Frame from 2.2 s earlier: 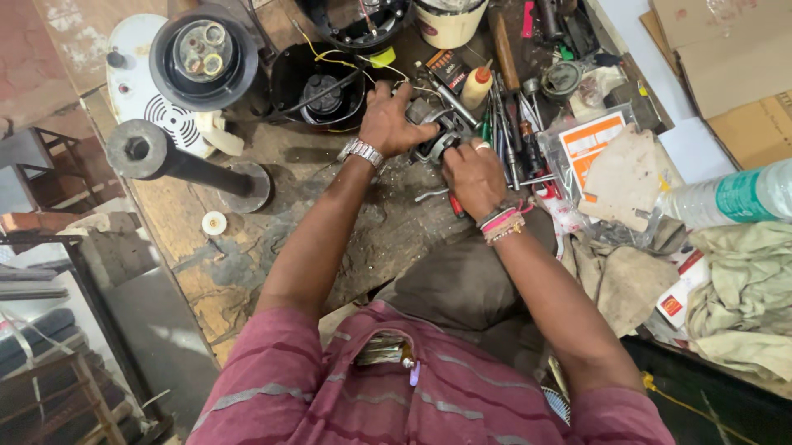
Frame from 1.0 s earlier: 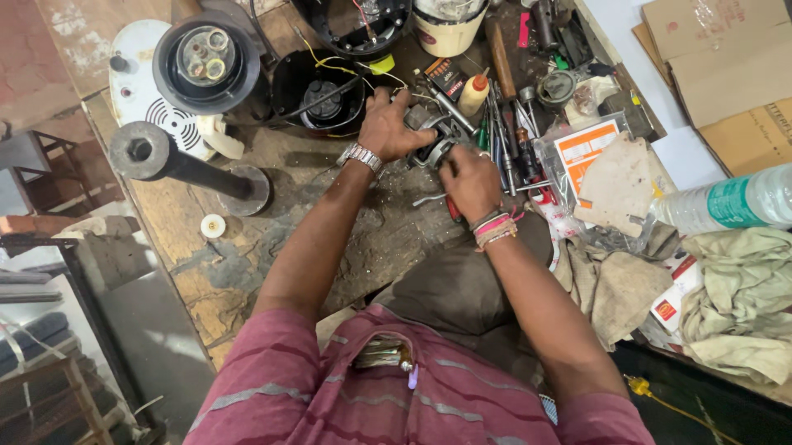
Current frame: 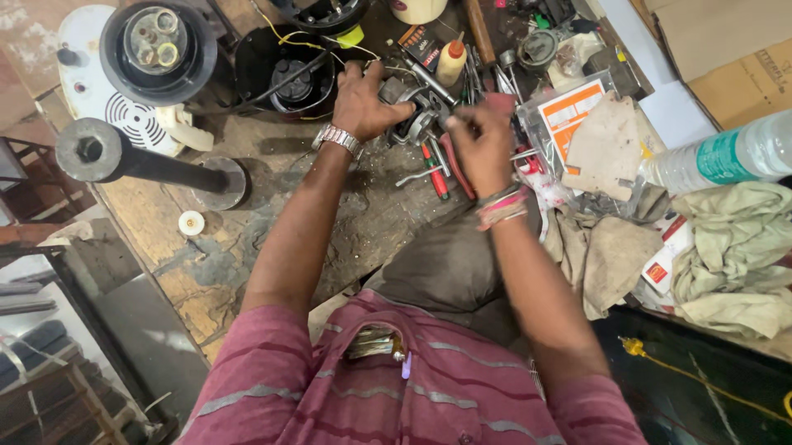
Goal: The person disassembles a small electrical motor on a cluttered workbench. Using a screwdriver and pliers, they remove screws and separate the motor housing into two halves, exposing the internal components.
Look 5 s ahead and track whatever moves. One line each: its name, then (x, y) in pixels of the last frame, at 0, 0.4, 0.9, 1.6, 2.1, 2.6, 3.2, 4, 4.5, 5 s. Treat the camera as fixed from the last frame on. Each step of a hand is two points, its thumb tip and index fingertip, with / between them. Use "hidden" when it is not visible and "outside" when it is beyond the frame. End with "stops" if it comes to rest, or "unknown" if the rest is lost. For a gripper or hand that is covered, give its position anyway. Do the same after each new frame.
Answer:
round metal motor end housing: (423, 124) (415, 124) (423, 125) (413, 126) (411, 125) (411, 115) (414, 116) (488, 128) (496, 114) (499, 120)
electric motor body with wires: (396, 94) (389, 93) (391, 97) (385, 99) (386, 100) (375, 91) (379, 84) (395, 98) (407, 94) (415, 97)
left hand: (409, 113)/(384, 76) (408, 111)/(382, 74) (413, 109)/(385, 70) (399, 94)/(386, 79) (404, 90)/(387, 77) (399, 76)/(385, 70) (396, 59)/(387, 56) (390, 60)/(383, 62) (398, 70)/(389, 74) (413, 86)/(393, 71)
right hand: (451, 123)/(459, 115) (426, 137)/(433, 134) (419, 145)/(449, 113) (409, 155)/(435, 99) (410, 152)/(429, 96) (410, 144)/(432, 96) (414, 143)/(433, 98) (477, 148)/(519, 117) (500, 144)/(531, 112) (509, 151)/(515, 110)

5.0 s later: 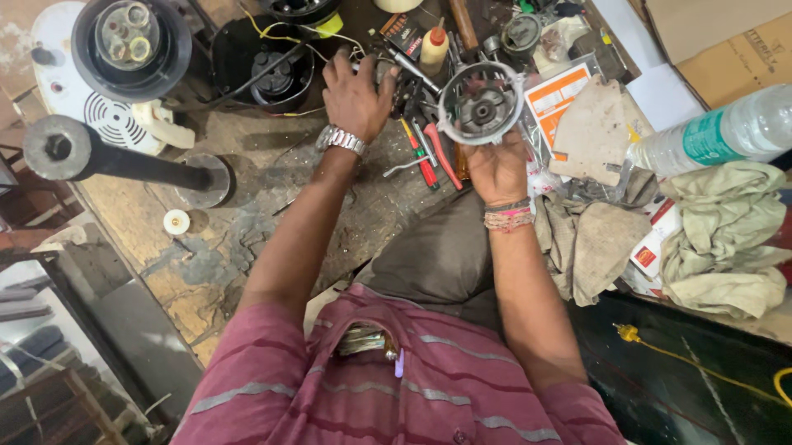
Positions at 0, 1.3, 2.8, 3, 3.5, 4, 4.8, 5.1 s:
round metal motor end housing: (481, 103) (490, 95) (390, 128) (339, 170) (360, 151) stops
electric motor body with wires: (389, 82) (378, 99) (369, 74) stops
bent metal rod: (406, 166) (406, 166) (406, 166) (406, 166) (398, 166) (503, 112) hidden hidden
steel T-handle socket wrench: hidden hidden hidden hidden hidden (468, 105) (522, 99) (547, 116)
left hand: (393, 71)/(372, 56) (400, 131)/(369, 69) (286, 175)/(272, 141) (271, 172)/(257, 151) (364, 180)/(337, 126) (371, 172)/(349, 120) (359, 173)/(332, 125) (360, 173)/(333, 125)
right hand: (492, 135)/(498, 92) (501, 127)/(497, 92) (401, 150)/(407, 109) (344, 194)/(333, 158) (415, 173)/(408, 149) (487, 115)/(492, 108) (592, 119)/(535, 120) (609, 112)/(559, 115)

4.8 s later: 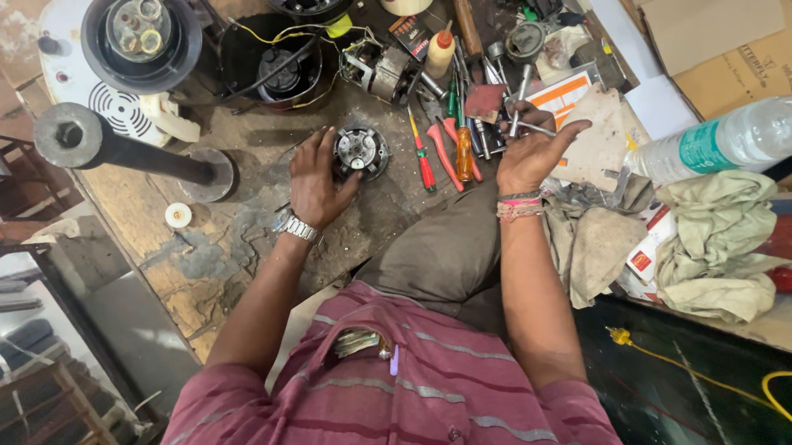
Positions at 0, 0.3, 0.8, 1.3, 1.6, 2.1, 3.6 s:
steel T-handle socket wrench: (520, 105) (544, 122) (550, 123) (558, 124) stops
left hand: (357, 176)/(330, 128) (357, 175)/(331, 128) (357, 180)/(332, 131) (353, 178)/(323, 119) (361, 173)/(343, 110) (366, 170)/(362, 132) (385, 175)/(386, 164)
right hand: (588, 126)/(532, 125) (605, 118)/(555, 120) (524, 126)/(551, 112) (416, 138)/(417, 128) (432, 131)/(432, 124) (490, 119)/(510, 105) (528, 127)/(552, 121)

